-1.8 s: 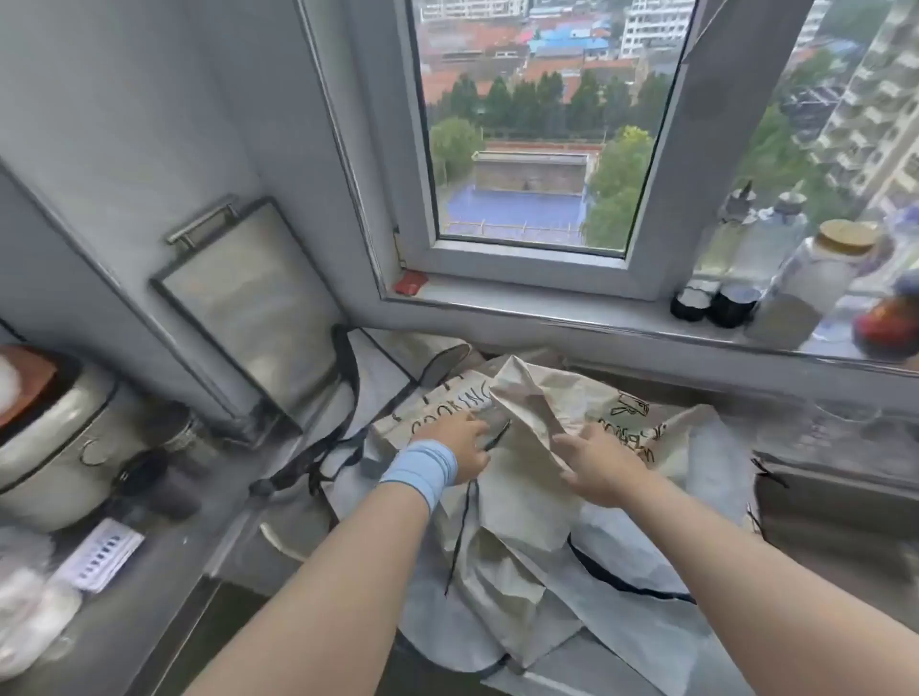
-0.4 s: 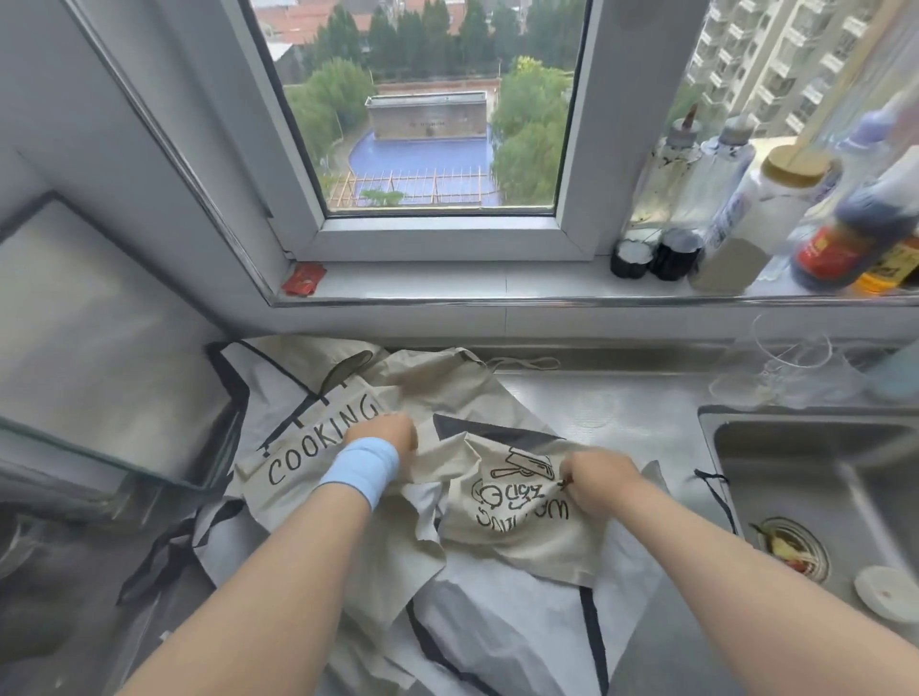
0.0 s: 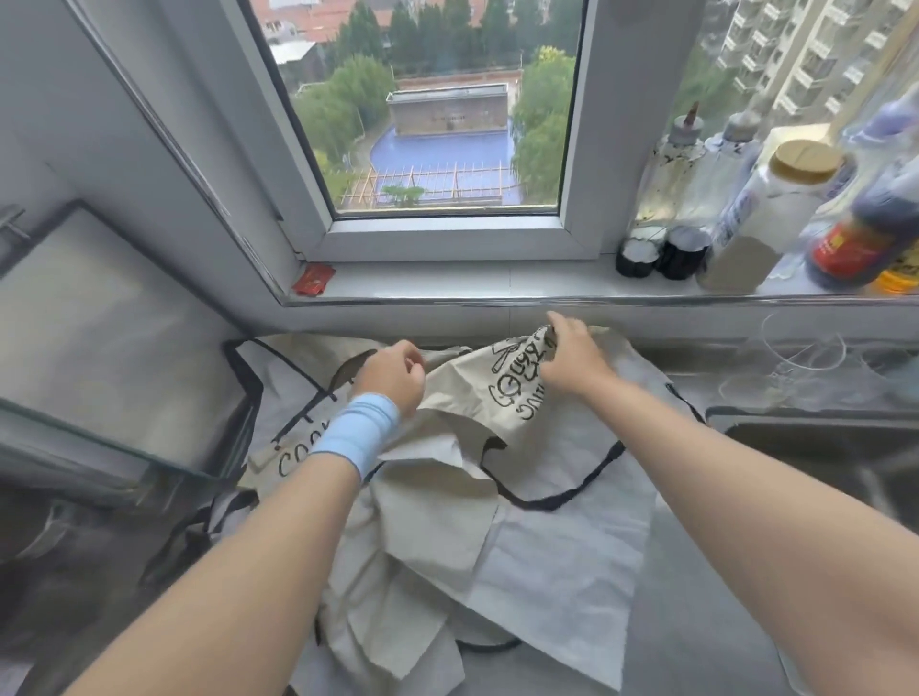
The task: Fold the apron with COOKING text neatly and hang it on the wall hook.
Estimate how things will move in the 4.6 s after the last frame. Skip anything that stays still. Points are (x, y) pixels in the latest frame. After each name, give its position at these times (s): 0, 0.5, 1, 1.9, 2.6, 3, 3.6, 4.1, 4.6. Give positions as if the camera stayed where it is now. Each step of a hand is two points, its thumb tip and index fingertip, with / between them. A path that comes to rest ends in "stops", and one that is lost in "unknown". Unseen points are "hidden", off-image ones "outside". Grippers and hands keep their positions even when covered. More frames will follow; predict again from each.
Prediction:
beige apron with dishwashing print and black straps: (510, 481) (513, 479) (480, 549) (551, 575) (522, 521) (497, 536) (510, 556) (500, 577) (582, 649)
left hand: (412, 364)/(423, 367) (461, 603)/(480, 544) (392, 528)/(399, 524) (522, 472)/(476, 462) (368, 335)/(384, 333) (373, 455)/(384, 430) (298, 610)/(280, 617) (301, 691)/(299, 644) (528, 695)/(516, 593)
right hand: (550, 362)/(550, 317) (500, 630)/(506, 535) (562, 569)/(513, 546) (642, 458)/(637, 407) (554, 312)/(546, 306) (474, 444)/(448, 441) (420, 567)/(412, 533) (389, 651)/(402, 561) (500, 592)/(515, 589)

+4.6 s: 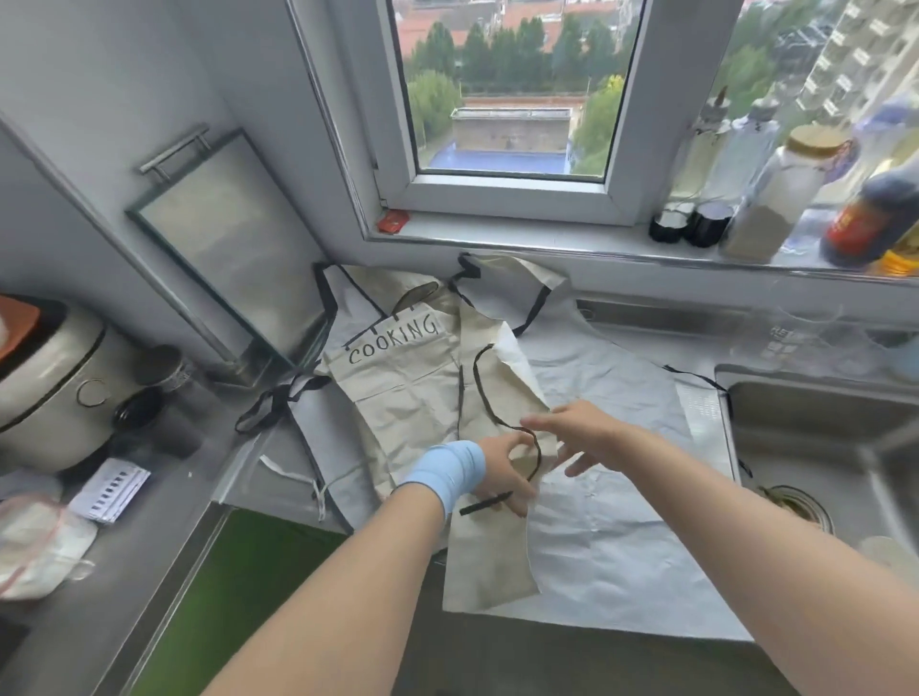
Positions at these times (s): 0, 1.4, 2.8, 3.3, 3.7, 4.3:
beige apron with dishwashing print and black straps: (582, 481) (541, 443) (523, 437) (571, 442) (574, 431) (554, 432)
left hand: (536, 495)/(534, 443) (473, 343)/(473, 334) (439, 411)/(434, 406) (539, 437)/(547, 391) (562, 446)/(554, 413) (546, 348)/(557, 370)
right hand: (523, 427)/(535, 435) (494, 378)/(499, 344) (500, 375)/(460, 361) (622, 433)/(616, 405) (656, 434)/(686, 424) (550, 363)/(538, 375)

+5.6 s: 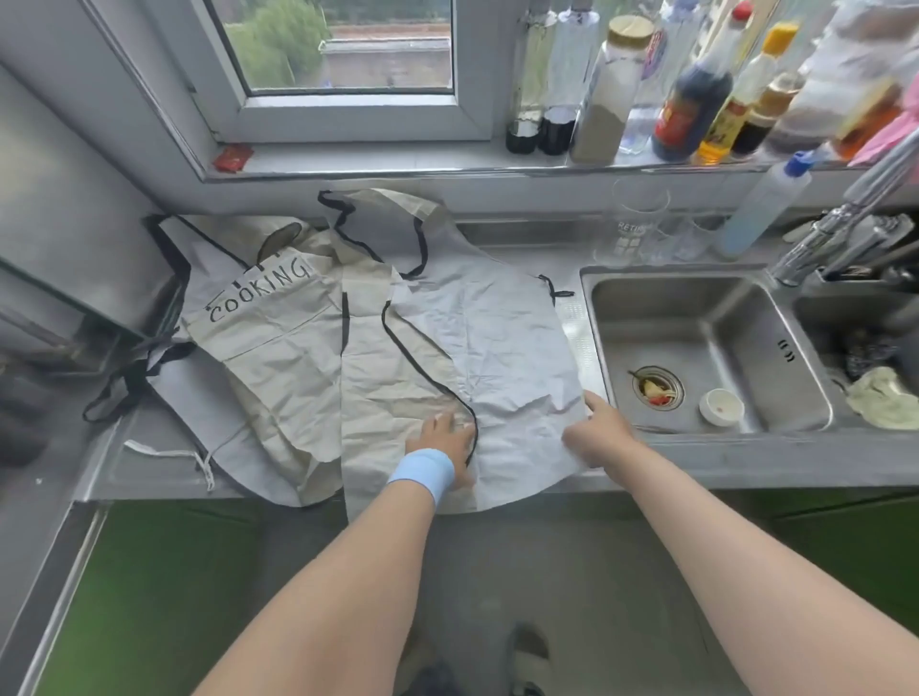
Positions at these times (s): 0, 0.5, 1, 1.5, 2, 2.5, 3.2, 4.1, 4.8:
beige apron with dishwashing print and black straps: (452, 366) (402, 360) (380, 359) (401, 344) (403, 312) (407, 312) (420, 306) (399, 324) (400, 354)
left hand: (466, 475)/(472, 428) (385, 358)/(388, 382) (342, 419)/(331, 416) (394, 267)/(381, 240) (422, 240)/(411, 238) (400, 244)/(407, 241) (424, 197)/(420, 211) (333, 251)/(340, 252) (346, 326)/(353, 328)
right hand: (577, 435)/(557, 408) (390, 383)/(369, 402) (407, 396)/(393, 390) (443, 262)/(423, 247) (428, 240)/(415, 239) (439, 206)/(445, 202) (450, 259)/(444, 259) (368, 249)/(353, 222) (421, 339)/(408, 331)

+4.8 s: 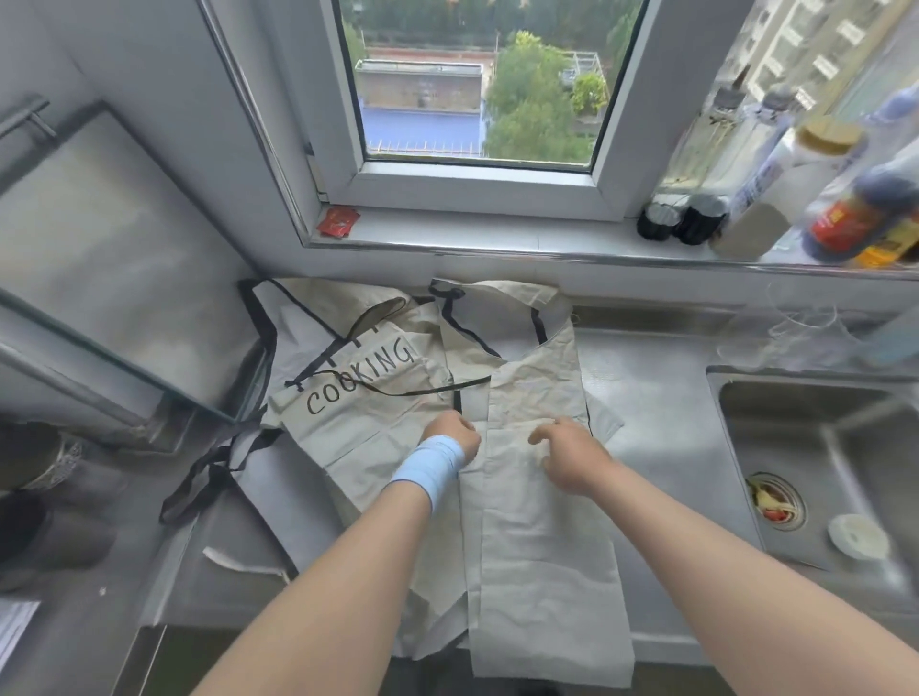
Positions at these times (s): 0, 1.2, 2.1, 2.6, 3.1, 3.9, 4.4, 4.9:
beige apron with dishwashing print and black straps: (528, 474) (580, 484) (535, 427) (522, 424) (534, 408) (540, 415) (542, 415) (537, 421)
left hand: (470, 437)/(473, 435) (626, 662)/(576, 533) (462, 426)/(477, 396) (400, 398)/(406, 392) (457, 306)/(468, 287) (490, 389)/(499, 377) (506, 408)/(490, 391) (489, 435)/(489, 420)
right hand: (552, 457)/(531, 440) (628, 527)/(610, 505) (585, 431)/(552, 377) (525, 412)/(515, 408) (509, 324)/(502, 333) (567, 378)/(547, 384) (563, 349)/(561, 357) (582, 346)/(579, 360)

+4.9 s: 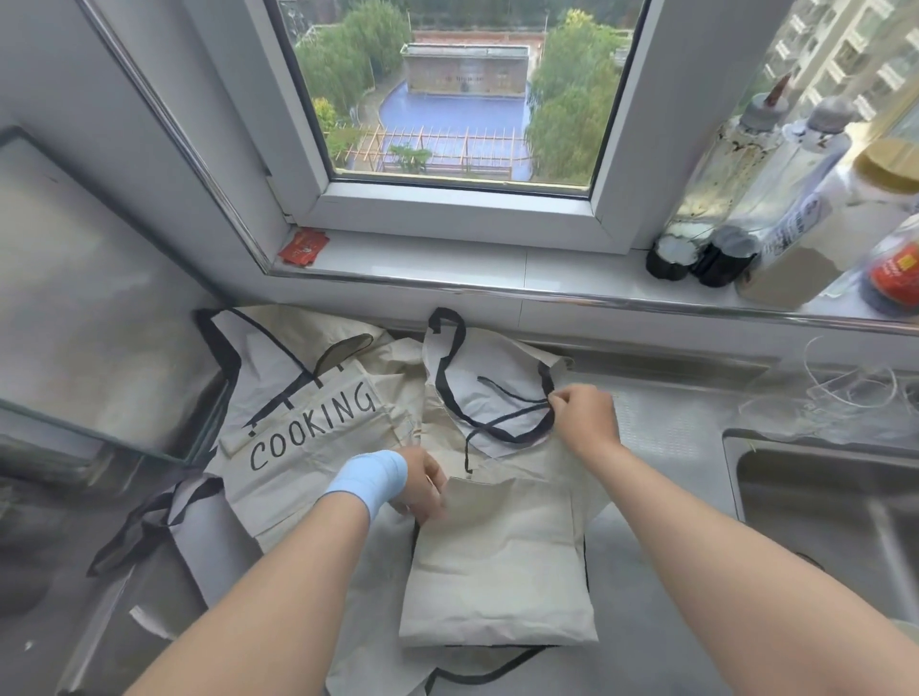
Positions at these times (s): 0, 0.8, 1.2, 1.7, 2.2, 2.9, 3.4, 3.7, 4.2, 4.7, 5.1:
beige apron with dishwashing print and black straps: (500, 495) (489, 504) (481, 534) (488, 575) (489, 557) (488, 579) (492, 589) (495, 604) (492, 601) (463, 535) (479, 522)
left hand: (440, 511)/(441, 493) (429, 456)/(426, 456) (419, 495)/(410, 480) (454, 452)/(446, 443) (407, 351)/(397, 337) (433, 449)/(444, 439) (436, 480)/(452, 475) (444, 556)/(440, 527) (433, 525)/(439, 534) (433, 443)/(438, 441) (428, 481)/(435, 473)
right hand: (564, 405)/(559, 420) (559, 473)/(550, 463) (544, 503)/(541, 503) (501, 473)/(523, 471) (493, 383)/(495, 374) (470, 447)/(470, 443) (528, 488)/(522, 466) (568, 543)/(572, 517) (576, 507)/(562, 506) (525, 491)/(533, 444) (559, 487)/(538, 457)

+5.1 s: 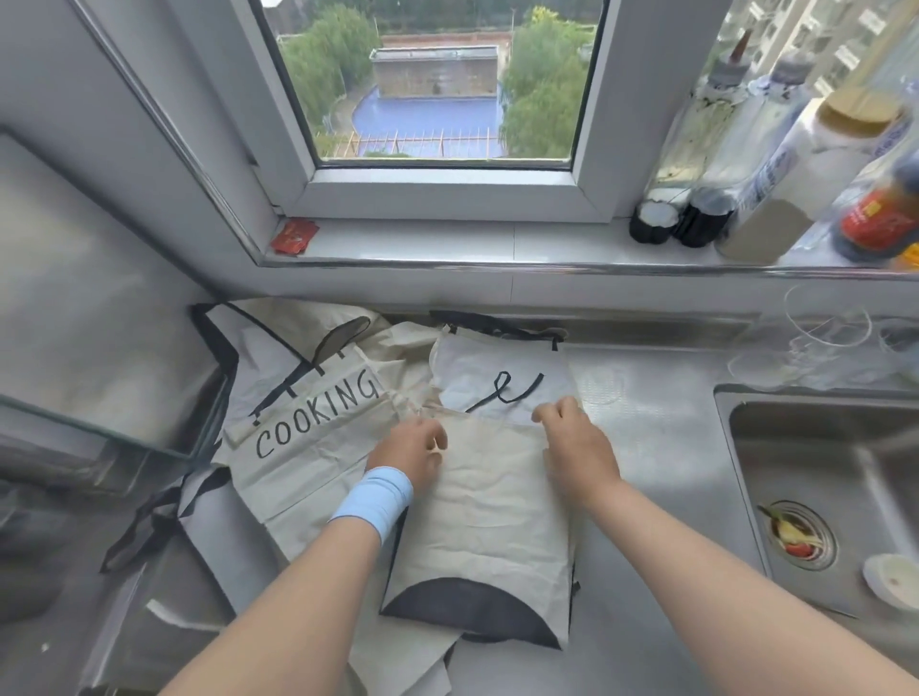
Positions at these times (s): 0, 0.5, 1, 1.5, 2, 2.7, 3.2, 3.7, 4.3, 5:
beige apron with dishwashing print and black straps: (488, 488) (500, 488) (501, 509) (486, 530) (460, 465) (473, 452) (471, 455) (477, 463) (469, 447) (458, 461)
left hand: (435, 453)/(442, 445) (464, 599)/(460, 571) (430, 589)/(443, 580) (425, 529)/(422, 501) (403, 446)/(381, 416) (467, 476)/(464, 431) (466, 500)/(450, 453) (431, 462)/(413, 478) (422, 443)/(425, 410) (412, 472)/(417, 431)
right hand: (563, 448)/(541, 422) (522, 663)/(511, 588) (546, 602)/(535, 566) (563, 507)/(556, 499) (514, 435)/(518, 426) (474, 466)/(476, 417) (533, 498)/(511, 473) (525, 435)/(534, 429) (501, 407)/(517, 396) (493, 454)/(481, 416)

